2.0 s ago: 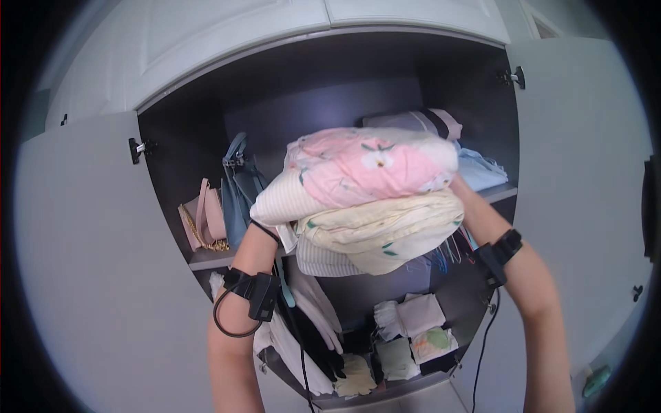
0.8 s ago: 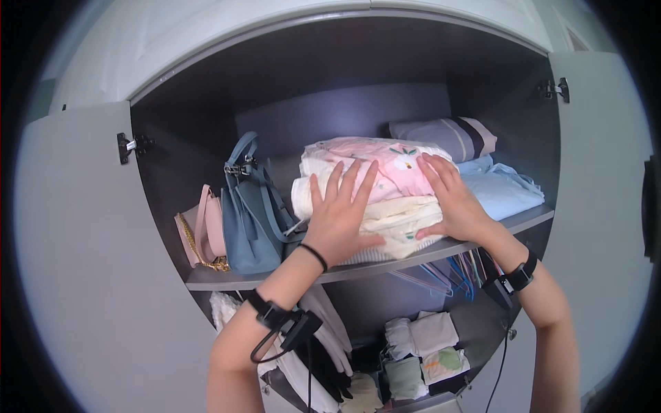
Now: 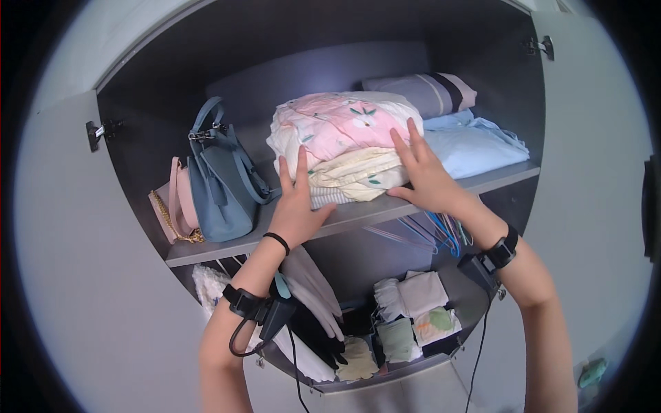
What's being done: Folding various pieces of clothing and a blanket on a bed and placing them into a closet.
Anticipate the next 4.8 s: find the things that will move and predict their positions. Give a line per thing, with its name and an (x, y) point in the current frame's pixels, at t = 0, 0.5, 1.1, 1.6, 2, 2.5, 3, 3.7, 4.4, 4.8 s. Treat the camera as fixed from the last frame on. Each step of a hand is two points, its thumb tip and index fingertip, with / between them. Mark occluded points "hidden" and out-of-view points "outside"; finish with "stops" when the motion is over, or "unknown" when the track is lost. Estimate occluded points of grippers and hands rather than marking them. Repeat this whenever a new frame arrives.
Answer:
stack of folded pink, cream and striped bedding: (346, 146) (344, 132) (344, 132) hidden hidden hidden hidden hidden hidden hidden
left hand: (331, 207)/(300, 146) (344, 244)/(314, 210) (403, 395)/(401, 392) (535, 390)/(542, 385) unknown
right hand: (394, 189)/(392, 132) (423, 236)/(429, 195) outside/(557, 404) unknown

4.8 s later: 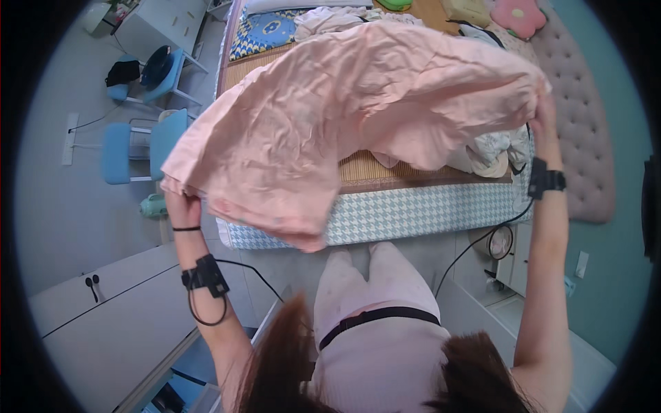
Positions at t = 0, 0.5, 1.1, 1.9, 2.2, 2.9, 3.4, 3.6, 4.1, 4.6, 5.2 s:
pink sheet with printed pattern: (341, 103) (371, 159) (359, 186) (393, 188) (409, 168) (384, 148) (414, 148) (435, 163) (427, 174) (397, 174) (322, 168)
left hand: (174, 166)/(182, 157) (336, 206)/(342, 199) (200, 204)/(205, 201) (311, 197)/(313, 194) (291, 209)/(293, 206) (322, 207)/(317, 212) (337, 160)/(360, 168) (364, 174)/(373, 180) (142, 154)/(194, 128) (64, 223)/(68, 215) (88, 238)/(93, 230)
right hand: (540, 78)/(528, 75) (401, 179)/(398, 184) (510, 201)/(511, 196) (498, 147)/(488, 135) (545, 155)/(538, 148) (466, 185)/(462, 186) (376, 185)/(368, 165) (381, 210)/(370, 193) (455, 174)/(456, 165) (493, 152)/(489, 143) (529, 177)/(526, 173)

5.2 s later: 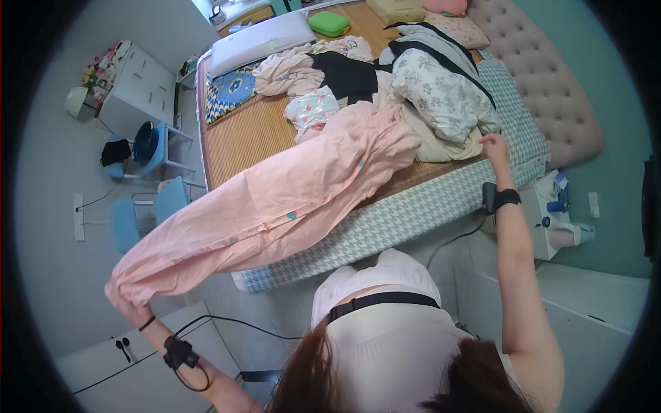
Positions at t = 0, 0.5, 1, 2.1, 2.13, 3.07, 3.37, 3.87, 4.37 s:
pink sheet with printed pattern: (294, 196) (270, 220) (322, 194) (373, 162) (371, 163) (332, 189) (337, 195) (326, 201) (343, 227)
left hand: (116, 278)/(120, 273) (70, 349)/(63, 336) (184, 305)/(179, 293) (320, 212)/(317, 201) (311, 212)/(307, 202) (225, 219)/(221, 211) (222, 234)/(220, 229) (220, 259)/(220, 247) (271, 320)/(265, 318)
right hand: (487, 141)/(482, 139) (382, 181)/(378, 189) (385, 161)/(377, 150) (579, 95)/(538, 50) (588, 96)/(552, 52) (601, 119)/(594, 98) (587, 134)/(581, 117) (521, 175)/(518, 166) (451, 302)/(452, 300)

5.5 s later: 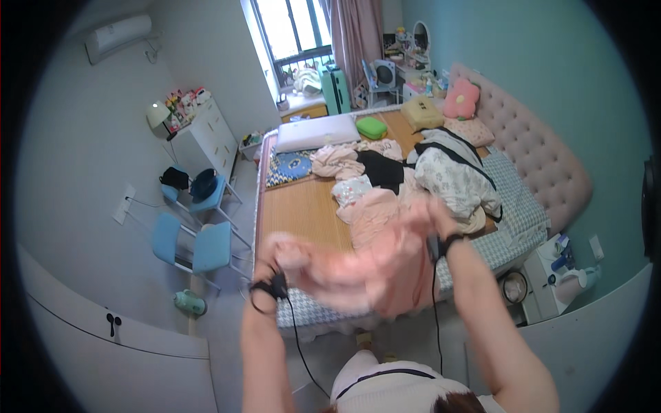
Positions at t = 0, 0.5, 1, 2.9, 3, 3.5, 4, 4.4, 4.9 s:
pink sheet with printed pattern: (380, 253) (336, 58) (393, 255) (334, 205) (350, 219) (343, 252) (324, 181) (341, 224) (339, 227)
left hand: (301, 230)/(309, 231) (116, 88)/(130, 71) (279, 332)/(277, 333) (215, 236)/(217, 229) (224, 244)/(226, 239) (258, 289)/(263, 288) (229, 219)/(230, 215) (277, 278)/(277, 278) (286, 239)/(278, 241)
right hand: (456, 200)/(457, 199) (514, 7)/outside (482, 288)/(479, 287) (446, 160)/(441, 155) (451, 177)/(446, 169) (438, 234)/(435, 234) (429, 166)/(428, 162) (425, 255)/(430, 250) (419, 224)/(430, 224)

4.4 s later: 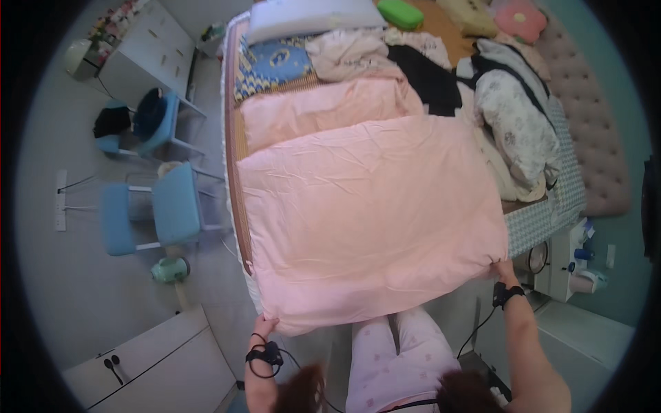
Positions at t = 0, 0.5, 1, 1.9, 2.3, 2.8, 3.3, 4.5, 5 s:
pink sheet with printed pattern: (362, 196) (352, 191) (362, 170) (348, 187) (377, 206) (517, 398) hidden (442, 297) (399, 292)
left hand: (279, 319)/(276, 311) (269, 233)/(255, 233) (274, 203)/(276, 205) (296, 266)/(300, 266) (269, 319)/(278, 307) unknown
right hand: (494, 265)/(496, 253) (480, 201)/(489, 198) (463, 180)/(458, 180) (457, 220)/(448, 221) (526, 266)/(499, 254) unknown

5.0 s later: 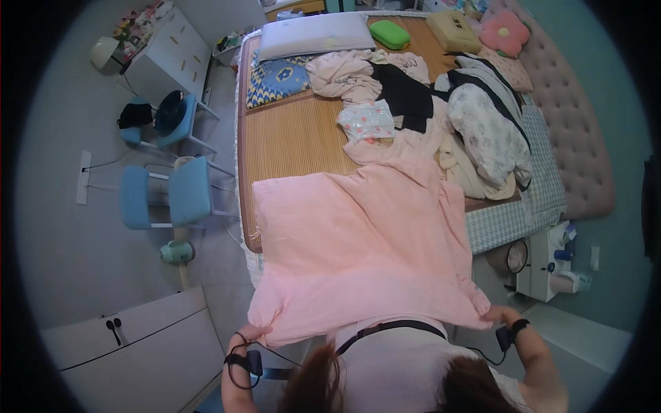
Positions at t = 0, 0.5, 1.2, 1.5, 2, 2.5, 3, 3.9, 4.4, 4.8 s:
pink sheet with printed pattern: (364, 253) (319, 82) (421, 104) (375, 190) (382, 225) (378, 224) (372, 226) (344, 160) (346, 155) (347, 151)
left hand: (271, 325)/(268, 324) (141, 57)/(141, 57) (188, 221)/(192, 211) (268, 276)/(270, 275) (265, 297)/(267, 293) (279, 317)/(276, 316) (291, 324)/(292, 322) (233, 158)/(238, 156) (331, 148)/(328, 136) (305, 153)/(299, 146)
right hand: (480, 322)/(483, 311) (507, 5)/outside (571, 145)/(564, 138) (494, 228)/(494, 223) (497, 262)/(494, 260) (488, 280)/(490, 280) (479, 280)/(477, 281) (472, 120)/(468, 121) (346, 141)/(342, 130) (410, 136)/(414, 130)

